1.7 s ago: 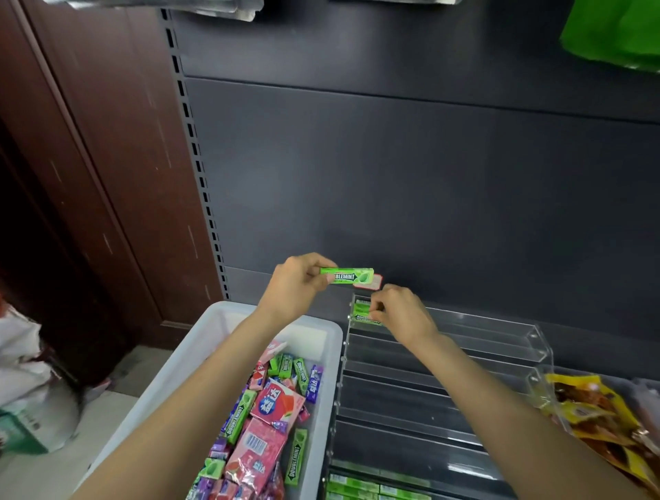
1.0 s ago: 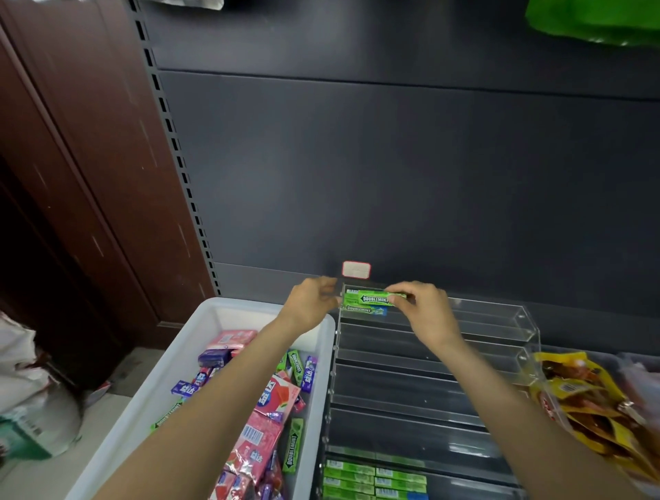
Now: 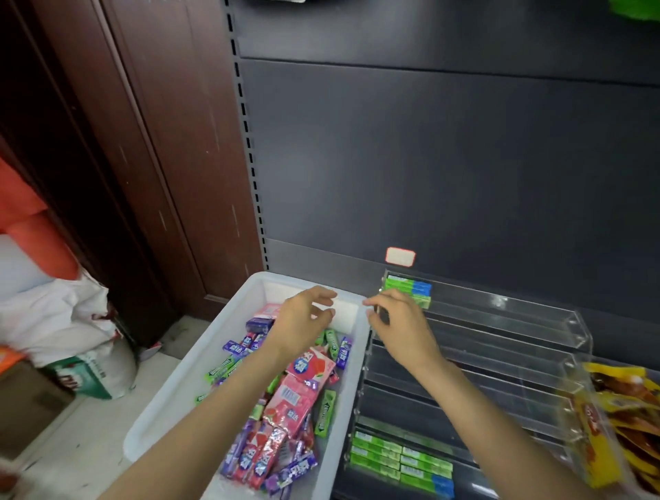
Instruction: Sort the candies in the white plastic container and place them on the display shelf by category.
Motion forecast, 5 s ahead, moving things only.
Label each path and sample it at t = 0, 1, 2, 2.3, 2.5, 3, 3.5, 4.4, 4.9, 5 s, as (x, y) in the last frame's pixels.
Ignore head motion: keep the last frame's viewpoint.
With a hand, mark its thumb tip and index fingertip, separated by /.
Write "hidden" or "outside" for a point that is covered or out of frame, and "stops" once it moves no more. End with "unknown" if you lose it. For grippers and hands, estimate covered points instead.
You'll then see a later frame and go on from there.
green and blue Doublemint gum pack: hidden hidden (236, 335) (229, 335) (250, 319) (398, 273) (418, 267) (453, 282) (456, 296) (455, 296)
green Doublemint gum pack: hidden hidden (280, 365) (285, 366) (286, 350) (447, 286) (455, 294) (457, 294) hidden hidden
left hand: (331, 307)/(335, 293) (194, 361)/(208, 327) (219, 336)/(226, 333) (215, 336)/(221, 332) (235, 321)/(243, 315) (377, 272)/(385, 265) (403, 264)/(405, 259) (435, 274)/(443, 269) (420, 292)/(424, 274) (419, 290)/(424, 273)
right hand: (369, 307)/(363, 296) (233, 364)/(249, 337) (266, 376)/(283, 344) (270, 376)/(281, 358) (290, 343)/(292, 338) (455, 290)/(458, 287) (463, 295)/(466, 292) (462, 284)/(457, 273) (466, 298)/(463, 291) (463, 299)/(462, 293)

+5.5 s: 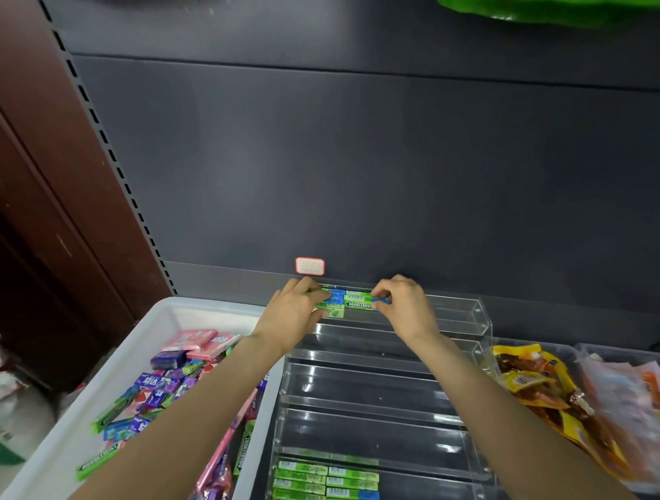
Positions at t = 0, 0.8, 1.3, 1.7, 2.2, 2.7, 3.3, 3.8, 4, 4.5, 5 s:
green and blue Doublemint gum pack: hidden (97, 414) (97, 414) (97, 394) (78, 410) (60, 411) (238, 318) (318, 271) (317, 270) (321, 272) (355, 273)
green Doublemint gum pack: (134, 464) (134, 464) (134, 464) (134, 464) (134, 464) (154, 441) (317, 328) (363, 301) (363, 303) (362, 307) (362, 313)
left hand: (326, 305)/(332, 283) (82, 389)/(90, 367) (78, 404)/(99, 374) (80, 403)/(94, 372) (70, 411)/(85, 397) (60, 413)/(69, 404) (234, 318)/(240, 312) (305, 274)/(308, 268) (303, 272)/(307, 265) (308, 273)/(310, 266) (346, 282)/(345, 278)
right hand: (372, 302)/(371, 295) (171, 384)/(172, 374) (84, 435)/(122, 383) (111, 388)/(118, 371) (122, 437)/(128, 420) (150, 450)/(155, 422) (316, 334)/(316, 319) (371, 302)/(365, 293) (370, 300)/(362, 292) (366, 305)/(372, 306) (353, 281)/(347, 283)

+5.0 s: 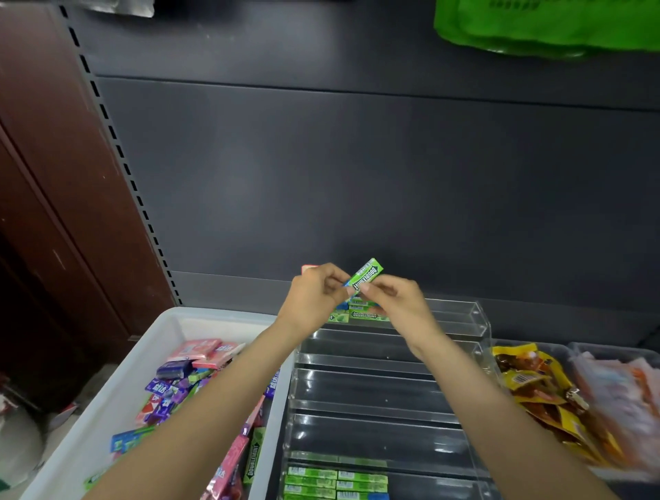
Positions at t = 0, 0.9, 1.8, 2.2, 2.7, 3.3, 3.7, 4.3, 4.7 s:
green and blue Doublemint gum pack: (362, 277) (366, 317) (372, 320) stops
green and blue Doublemint gum pack: hidden hidden (97, 478) (96, 478) (72, 447) (20, 447) (116, 386) (363, 284) (385, 282)
green and blue Doublemint gum pack: hidden hidden (133, 473) (133, 473) (133, 473) (124, 468) (192, 391) (415, 304) (417, 308)
left hand: (352, 286)/(351, 282) (325, 323)/(324, 293) (79, 424)/(83, 392) (47, 465)/(70, 446) (62, 436)/(72, 430) (15, 437)/(27, 429) (114, 373)/(117, 370) (346, 279)/(349, 275) (368, 276)/(369, 271)
right hand: (359, 285)/(353, 287) (371, 315)/(364, 304) (172, 412)/(164, 405) (108, 477)/(109, 449) (87, 458)/(96, 429) (110, 476)/(119, 460) (187, 394)/(183, 358) (411, 304)/(418, 295) (417, 307)/(421, 303)

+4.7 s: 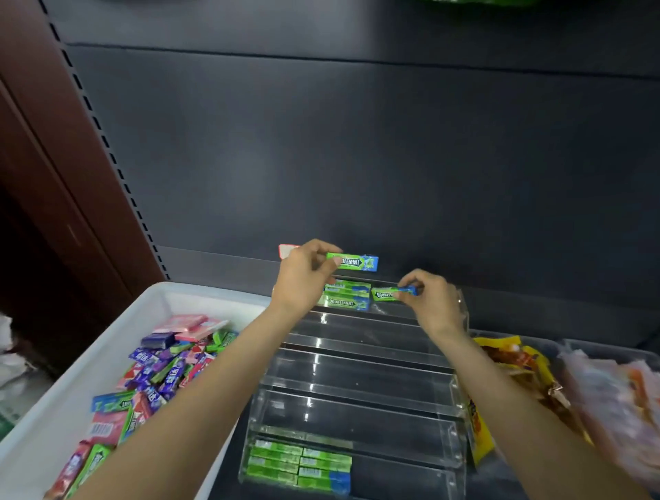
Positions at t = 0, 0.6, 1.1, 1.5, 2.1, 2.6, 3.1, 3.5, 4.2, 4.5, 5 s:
green and blue Doublemint gum pack: (353, 262) (354, 266) (363, 273) (402, 285) (391, 292) (385, 296) (379, 300) (379, 300) (379, 300) (379, 300) hidden
green Doublemint gum pack: hidden hidden hidden hidden hidden hidden (83, 472) (83, 472) (85, 411) (138, 361) (312, 286)
green Doublemint gum pack: hidden hidden hidden hidden hidden hidden (102, 474) (102, 474) (80, 423) (155, 375) (378, 299)
left hand: (337, 255)/(340, 251) (339, 259)/(343, 254) (349, 266)/(352, 261) (352, 290)/(351, 270) (348, 294)/(349, 276) (329, 293)/(328, 283) (65, 384)/(74, 372) (14, 438)/(41, 404) (55, 406)/(82, 382) (111, 375)/(121, 380) (298, 293)/(304, 295)
right hand: (394, 291)/(398, 288) (407, 291)/(405, 284) (395, 269)/(392, 262) (408, 289)/(405, 282) (395, 295)/(397, 290) (365, 290)/(365, 286) (163, 379)/(157, 373) (71, 466)/(86, 430) (86, 418)/(81, 397) (155, 378)/(163, 353) (380, 299)/(389, 283)

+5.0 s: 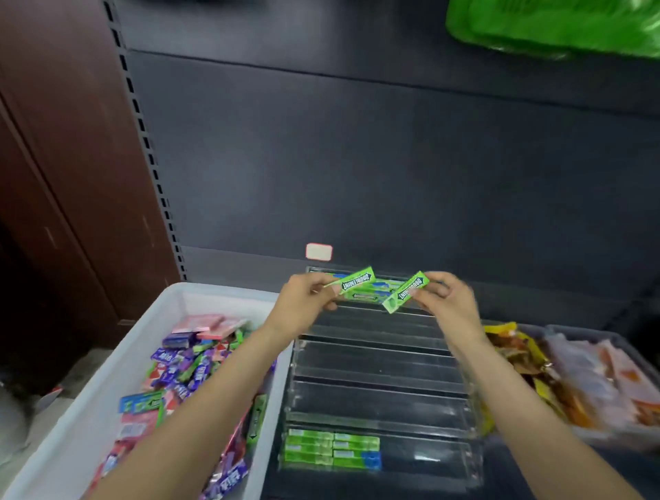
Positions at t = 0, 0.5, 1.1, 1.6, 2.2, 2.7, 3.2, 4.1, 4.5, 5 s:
green Doublemint gum pack: (351, 280) (367, 265) (369, 270) (421, 271) (406, 294) (408, 298) stops
green Doublemint gum pack: (405, 292) (410, 288) (404, 294) (421, 296) hidden hidden hidden hidden hidden hidden
left hand: (337, 288)/(341, 289) (357, 269)/(363, 269) (359, 274)/(363, 273) (412, 278)/(412, 278) (367, 301)/(375, 276) (358, 299)/(361, 278) (172, 357)/(181, 339) (165, 412)/(178, 363) (169, 417)/(168, 385) (152, 397)/(163, 392)
right hand: (409, 291)/(416, 277) (405, 284)/(399, 276) (400, 293)/(398, 288) (426, 270)/(421, 267) (405, 291)/(400, 285) (382, 295)/(375, 284) (247, 332)/(237, 325) (207, 425)/(211, 367) stops

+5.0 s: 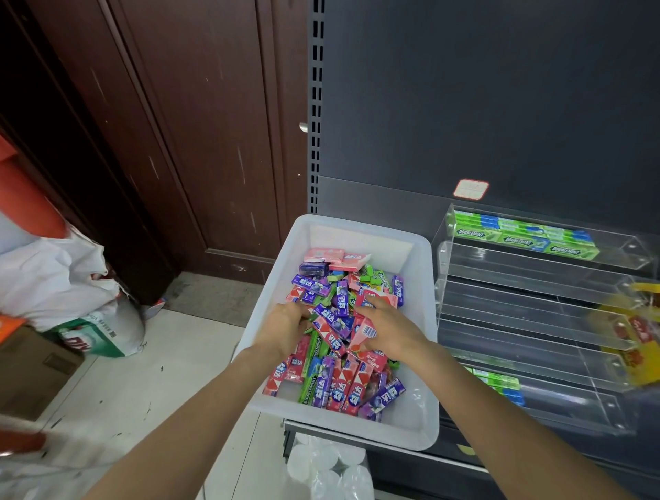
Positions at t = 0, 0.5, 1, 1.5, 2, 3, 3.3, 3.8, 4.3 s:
green and blue Doublemint gum pack: hidden (301, 330) (258, 307) (319, 287) (505, 324) (531, 372) (537, 377) (583, 379) (557, 401)
green and blue Doublemint gum pack: hidden hidden (291, 334) (355, 302) (567, 350) (557, 414) (548, 411) (567, 419) (567, 419)
left hand: (307, 316)/(312, 313) (301, 309)/(301, 302) (258, 307)/(257, 302) (314, 288)/(315, 279) (501, 323)/(500, 314) (530, 370)/(526, 362) (534, 374)/(532, 363) (573, 383)/(571, 375) (500, 407)/(509, 380)
right hand: (362, 345)/(353, 299) (341, 335)/(336, 302) (296, 340)/(284, 320) (344, 301)/(352, 298) (551, 341)/(554, 322) (560, 410)/(543, 400) (545, 410)/(531, 391) (581, 378)/(580, 379) (567, 400)/(546, 381)

